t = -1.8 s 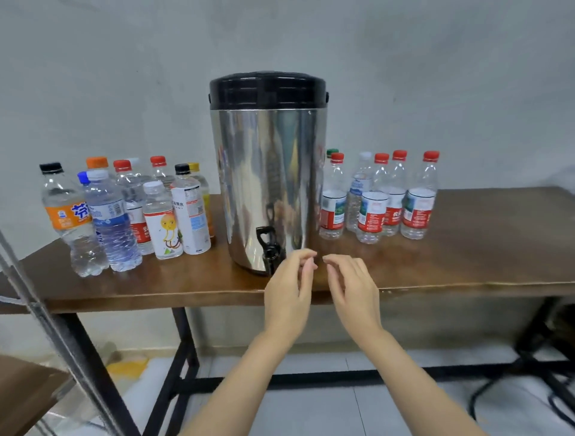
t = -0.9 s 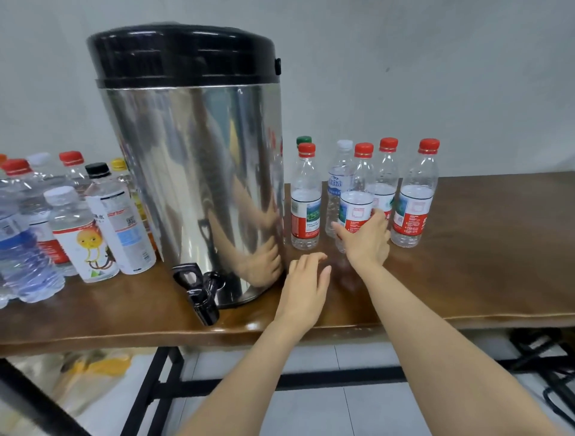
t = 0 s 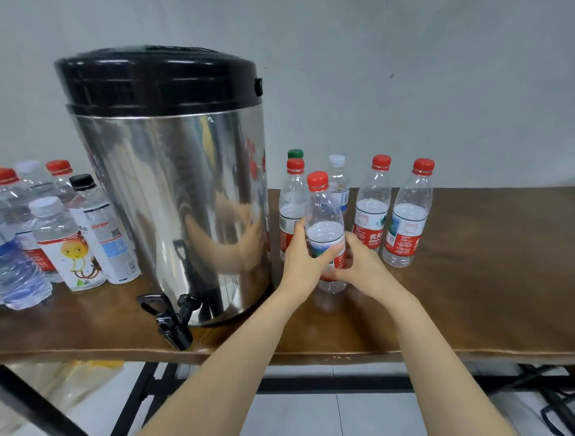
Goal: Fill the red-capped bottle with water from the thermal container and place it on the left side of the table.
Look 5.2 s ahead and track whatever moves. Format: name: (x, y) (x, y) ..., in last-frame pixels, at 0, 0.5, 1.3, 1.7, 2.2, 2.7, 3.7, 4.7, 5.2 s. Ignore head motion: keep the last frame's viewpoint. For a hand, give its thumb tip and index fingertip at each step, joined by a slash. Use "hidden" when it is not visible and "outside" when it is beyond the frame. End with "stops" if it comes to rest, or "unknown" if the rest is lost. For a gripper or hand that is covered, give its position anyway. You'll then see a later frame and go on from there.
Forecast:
clear bottle with red and white label: (325, 237) (314, 252) (185, 403) (176, 416) (196, 421) outside (187, 410) (177, 418) (182, 411)
red bottle cap: (318, 180) (310, 184) outside outside outside (208, 378) outside stops
black tap lever: (155, 305) (155, 305) (155, 305) (155, 305) (155, 305) (155, 305) (155, 305) (158, 329) (173, 326)
left hand: (340, 245)/(311, 214) (333, 258)/(300, 225) (223, 397)/(187, 337) (214, 412)/(180, 355) (231, 418)/(203, 362) (206, 419)/(180, 377) (218, 388)/(191, 342) (216, 391)/(185, 349) (215, 390)/(191, 345)
right hand: (320, 269)/(330, 233) (336, 215)/(324, 204) (154, 336)/(183, 315) (152, 355)/(170, 344) (194, 346)/(185, 331) (250, 332)/(248, 312) (224, 301)/(223, 284) (125, 356)/(161, 343) (183, 335)/(183, 328)

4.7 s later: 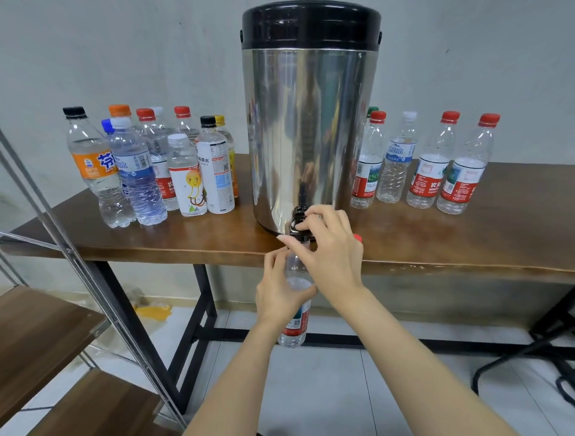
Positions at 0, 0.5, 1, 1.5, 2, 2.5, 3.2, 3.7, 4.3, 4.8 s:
right hand: (281, 231)/(301, 229) (318, 223)/(313, 222) stops

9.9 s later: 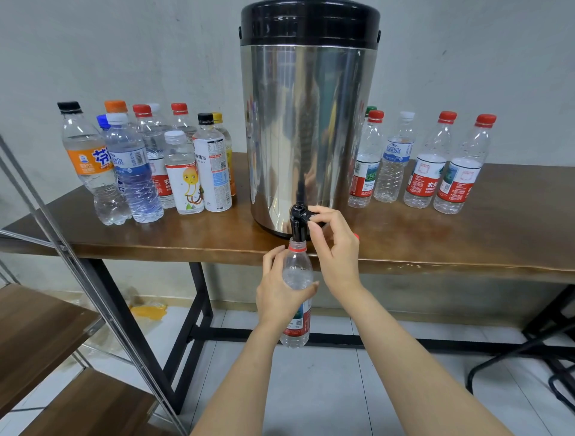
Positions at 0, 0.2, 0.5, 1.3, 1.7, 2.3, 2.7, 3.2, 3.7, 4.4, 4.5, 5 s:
clear bottle with red and white label: (296, 293) (296, 293) (296, 293) (296, 294) (297, 294) (295, 295) (297, 303) (286, 311) (278, 308) (275, 314) stops
red bottle cap: (357, 237) (357, 237) (357, 237) (357, 237) (357, 237) (351, 243) (347, 246) (337, 245) (294, 252) (289, 261) (290, 261) (284, 254)
black tap lever: (306, 215) (306, 215) (306, 215) (309, 219) (294, 200) stops
left hand: (320, 282)/(293, 248) (320, 282)/(293, 248) (320, 282)/(293, 248) (320, 282)/(295, 249) (319, 282)/(294, 249) (319, 282)/(294, 250) (322, 295)/(299, 262) (312, 304)/(281, 274) (307, 304)/(280, 273) (304, 315)/(280, 278) (304, 316)/(280, 279) (302, 307)/(276, 273)
right hand: (312, 222)/(309, 220) (312, 222)/(309, 221) (312, 223)/(309, 220) (312, 223)/(307, 211) (283, 183)/(283, 191) (330, 215)/(329, 208) (342, 246)/(338, 238) (329, 254)/(324, 236) (292, 266)/(279, 243) (289, 274)/(276, 253) (284, 275)/(283, 254) (277, 262)/(277, 251)

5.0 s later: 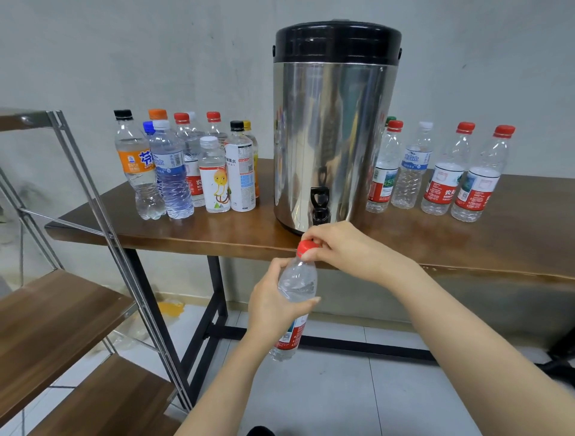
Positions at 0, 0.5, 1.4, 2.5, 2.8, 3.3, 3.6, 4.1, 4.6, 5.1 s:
clear bottle with red and white label: (294, 303) (219, 217) (204, 178) stops
red bottle cap: (307, 247) (208, 156) (194, 126) stops
clear bottle with red and white label: (481, 180) (481, 180) (481, 180) (481, 180) (481, 180) (481, 180) (481, 180) (490, 181) (472, 201) (400, 226)
red bottle cap: (504, 130) (504, 130) (504, 130) (504, 130) (504, 130) (504, 130) (504, 130) (507, 135) (489, 149) (397, 169)
left hand: (321, 299)/(298, 267) (240, 202)/(205, 178) (224, 190)/(184, 169) (318, 251)/(320, 247) (391, 236)/(388, 230) (440, 224)/(433, 209) (438, 221)/(428, 207) (437, 222)/(428, 210) (432, 243)/(421, 226) (425, 238)/(375, 195)
right hand: (300, 255)/(300, 246) (256, 216)/(258, 199) (240, 231)/(241, 220) (338, 256)/(333, 247) (401, 248)/(398, 238) (459, 218)/(475, 204) (460, 205)/(505, 194) (453, 213)/(488, 199) (430, 243)/(460, 222) (368, 284)/(388, 241)

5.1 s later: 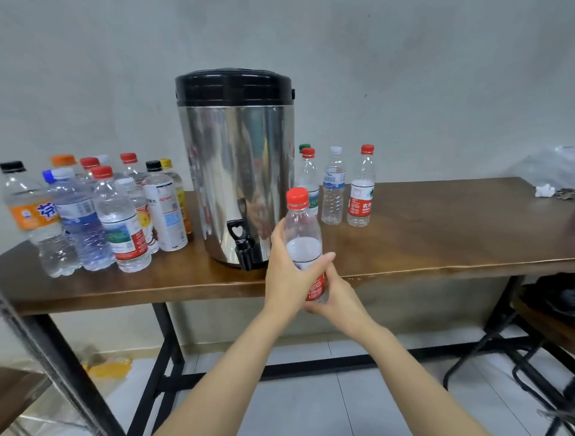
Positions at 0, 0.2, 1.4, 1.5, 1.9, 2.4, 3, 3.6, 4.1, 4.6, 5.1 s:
clear bottle with red and white label: (305, 249) (284, 273) (261, 320) (258, 320) (247, 336) (242, 328) (246, 318) stops
red bottle cap: (297, 197) (281, 217) (274, 288) (270, 285) (300, 265) (308, 261) (304, 261) (303, 262) (302, 263) hidden hidden
black tap lever: (237, 229) (237, 229) (237, 229) (237, 229) (237, 229) (237, 229) (237, 229) (236, 229) (242, 245) (246, 244) (253, 241)
left hand: (333, 256)/(289, 221) (308, 274)/(272, 241) (280, 330)/(261, 296) (279, 331)/(260, 300) (271, 313)/(241, 283) (263, 311)/(235, 280) (268, 299)/(246, 272) (270, 297)/(247, 274) stops
right hand: (294, 306)/(309, 261) (306, 320)/(298, 280) (268, 290)/(274, 292) (273, 292)/(265, 285) (297, 273)/(294, 261) (305, 270)/(303, 256) (300, 268)/(302, 255) (228, 231)/(224, 223) (242, 248)/(235, 247) (243, 252)/(243, 247) (259, 243)/(256, 243)

